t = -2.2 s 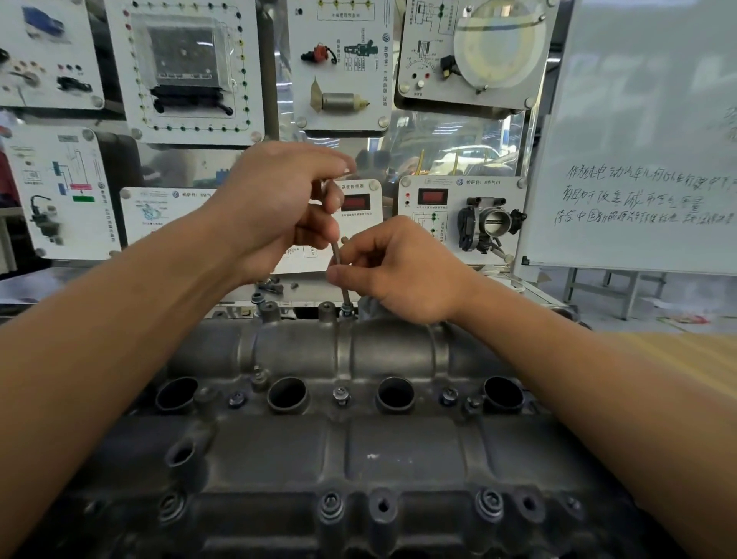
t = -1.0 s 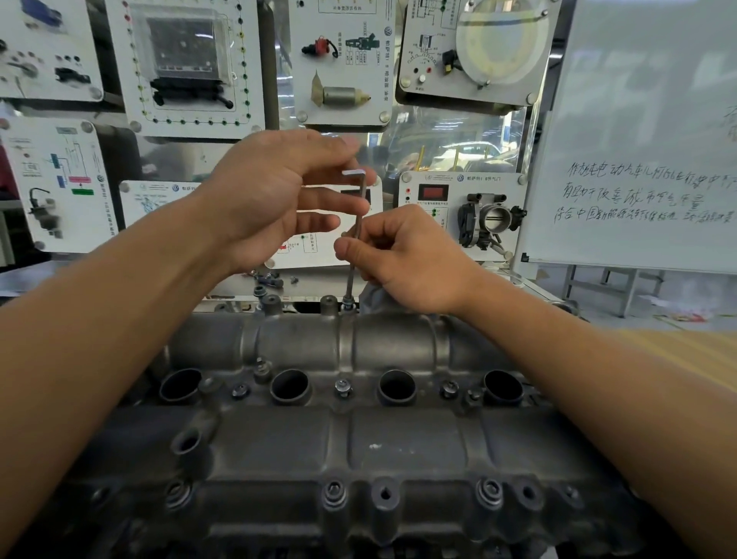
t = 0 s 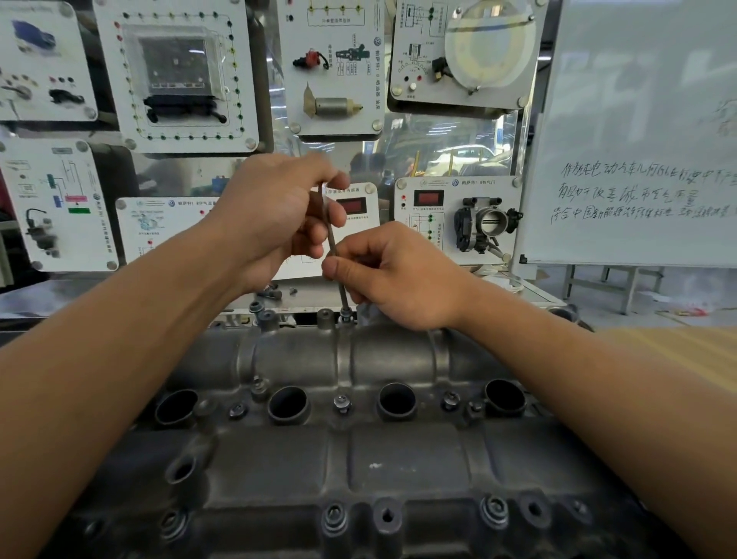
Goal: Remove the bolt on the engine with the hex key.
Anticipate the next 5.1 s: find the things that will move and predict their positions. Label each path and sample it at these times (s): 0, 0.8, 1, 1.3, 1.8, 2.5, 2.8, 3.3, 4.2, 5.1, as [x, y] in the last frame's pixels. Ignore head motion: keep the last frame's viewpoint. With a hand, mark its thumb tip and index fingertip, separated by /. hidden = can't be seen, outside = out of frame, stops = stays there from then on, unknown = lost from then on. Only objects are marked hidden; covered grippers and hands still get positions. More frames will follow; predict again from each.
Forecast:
silver L-shaped hex key: [332, 244] [338, 242] [335, 245] [333, 245] [369, 238] [332, 244] [340, 238] [371, 236] [325, 240] [366, 226]
left hand: [333, 170]/[348, 185] [376, 169]/[365, 195] [361, 161]/[355, 202] [328, 173]/[359, 197] [363, 188]/[398, 199] [340, 177]/[351, 192] [323, 178]/[359, 183] [402, 200]/[402, 205] [316, 173]/[309, 180] [360, 163]/[372, 205]
right hand: [329, 262]/[356, 289] [331, 252]/[349, 288] [330, 266]/[356, 293] [331, 273]/[355, 296] [344, 273]/[364, 287] [327, 277]/[349, 301] [328, 278]/[356, 299] [338, 278]/[358, 292] [328, 279]/[338, 294] [341, 279]/[365, 292]

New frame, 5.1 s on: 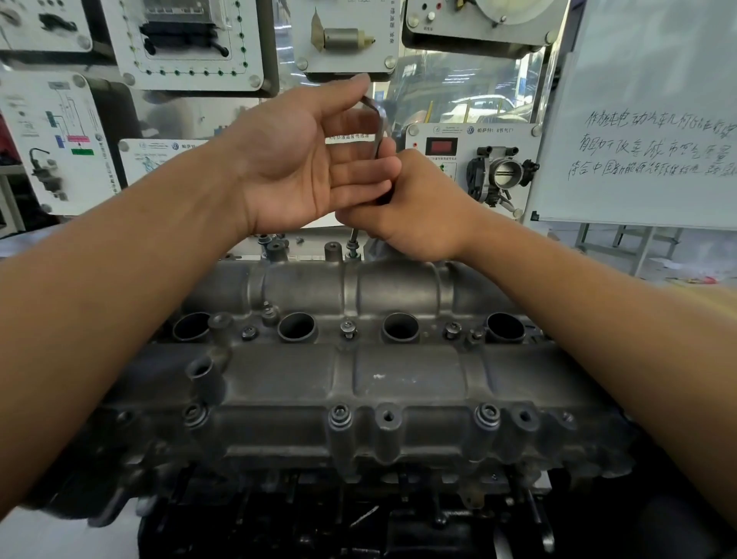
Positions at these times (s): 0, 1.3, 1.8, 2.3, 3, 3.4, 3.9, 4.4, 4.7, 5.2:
silver L-shaped hex key: [375, 156] [339, 163] [355, 166] [340, 167] [348, 161] [355, 164] [334, 164] [329, 163] [357, 163] [356, 161]
left hand: [371, 83]/[382, 131] [333, 94]/[349, 124] [355, 122]/[378, 118] [365, 72]/[349, 118] [320, 93]/[373, 103] [354, 85]/[389, 114] [343, 81]/[340, 133] [308, 100]/[365, 109] [358, 99]/[393, 107] [382, 80]/[385, 127]
right hand: [349, 213]/[372, 228] [339, 213]/[371, 234] [350, 209]/[369, 218] [343, 212]/[359, 227] [344, 213]/[366, 230] [351, 210]/[364, 220] [340, 212]/[366, 233] [341, 213]/[365, 236] [352, 215]/[362, 215] [354, 217]/[377, 227]

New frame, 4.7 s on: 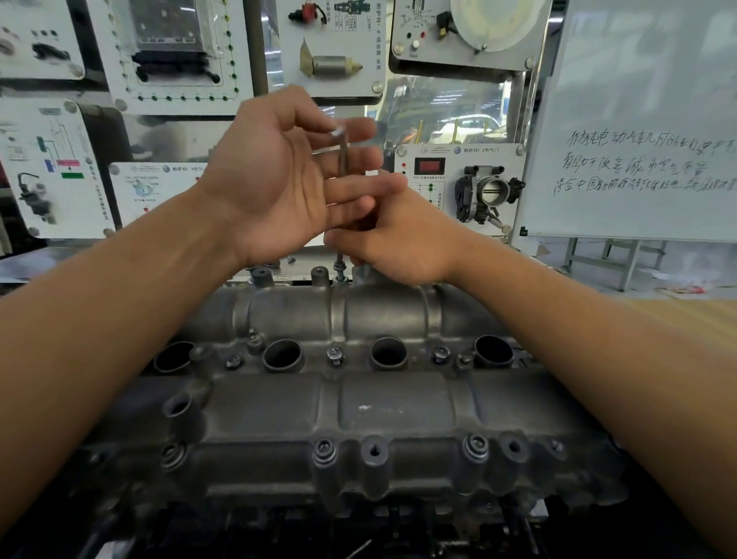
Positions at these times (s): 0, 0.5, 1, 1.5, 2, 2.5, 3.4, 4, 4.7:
silver L-shaped hex key: [342, 190] [341, 187] [322, 195] [315, 197] [339, 182] [313, 200] [336, 179] [425, 182] [428, 195]
left hand: [341, 129]/[376, 136] [364, 111]/[368, 156] [334, 110]/[332, 175] [292, 127]/[331, 131] [312, 110]/[371, 130] [330, 106]/[319, 158] [323, 106]/[362, 124] [420, 74]/[471, 131] [443, 127]/[448, 163]
right hand: [339, 239]/[347, 241] [341, 241]/[364, 252] [330, 237]/[347, 258] [325, 238]/[340, 258] [332, 230]/[352, 250] [323, 238]/[337, 252] [332, 203]/[357, 230] [420, 203]/[431, 232] [418, 218]/[438, 252]

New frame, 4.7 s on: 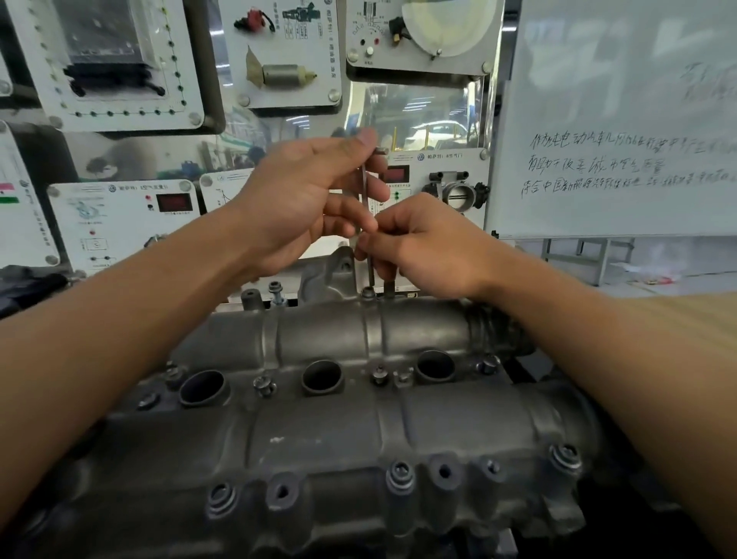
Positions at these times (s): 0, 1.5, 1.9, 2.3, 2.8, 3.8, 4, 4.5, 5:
silver L-shaped hex key: [366, 210] [361, 214] [366, 212] [352, 216] [344, 222] [368, 210] [366, 206] [350, 219] [368, 212]
left hand: [374, 134]/[385, 173] [337, 151]/[377, 168] [375, 139]/[381, 161] [356, 125]/[357, 176] [345, 137]/[345, 190] [357, 144]/[392, 165] [384, 130]/[384, 165] [357, 134]/[348, 171] [345, 144]/[384, 164]
right hand: [360, 235]/[383, 272] [352, 225]/[374, 247] [356, 222]/[377, 250] [353, 242]/[366, 256] [343, 241]/[354, 259] [362, 229]/[380, 245] [363, 232]/[382, 248] [350, 238]/[368, 256] [355, 228]/[376, 251]

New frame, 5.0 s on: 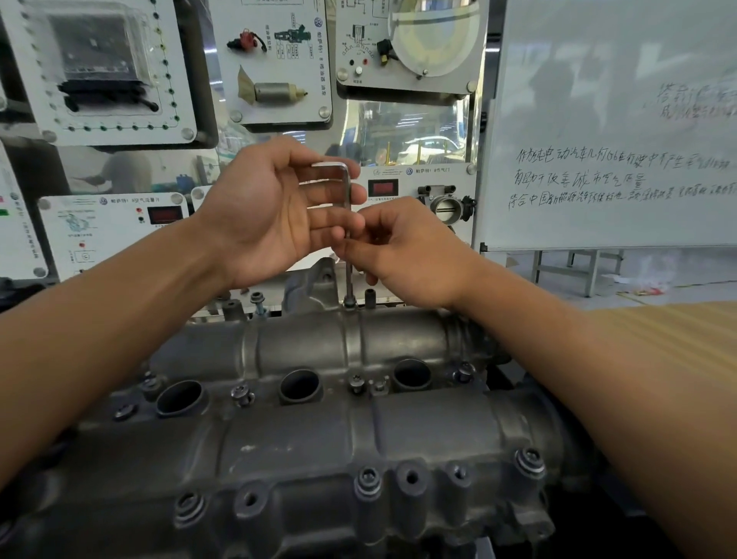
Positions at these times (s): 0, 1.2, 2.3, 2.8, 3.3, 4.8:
silver L-shaped hex key: [348, 225] [334, 231] [334, 232] [330, 233] [351, 226] [351, 223]
left hand: [324, 159]/[362, 179] [315, 165]/[337, 186] [355, 141]/[340, 196] [308, 164]/[353, 189] [352, 154]/[380, 167] [335, 146]/[366, 159]

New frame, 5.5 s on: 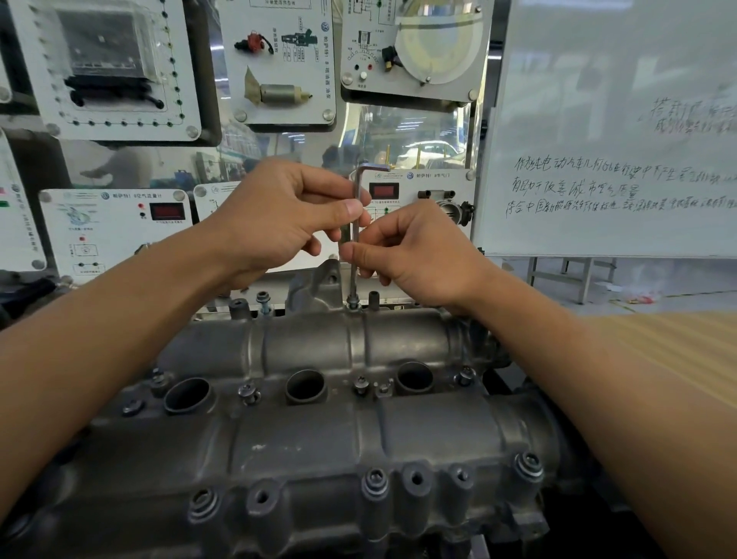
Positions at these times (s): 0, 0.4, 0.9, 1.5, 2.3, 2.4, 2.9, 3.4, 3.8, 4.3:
left hand: [355, 212]/[366, 205] [350, 164]/[361, 161] [353, 134]/[375, 172] [349, 148]/[345, 188] [367, 152]/[353, 185] [363, 152]/[355, 191] [345, 151]/[368, 167] [337, 163]/[362, 168] [334, 159]/[363, 166] [329, 152]/[374, 168]
right hand: [342, 250]/[358, 271] [343, 253]/[352, 270] [348, 248]/[359, 276] [348, 252]/[363, 280] [341, 264]/[348, 278] [338, 260]/[347, 276] [341, 252]/[352, 271] [347, 244]/[363, 275] [346, 244]/[364, 275] [351, 241]/[344, 265]

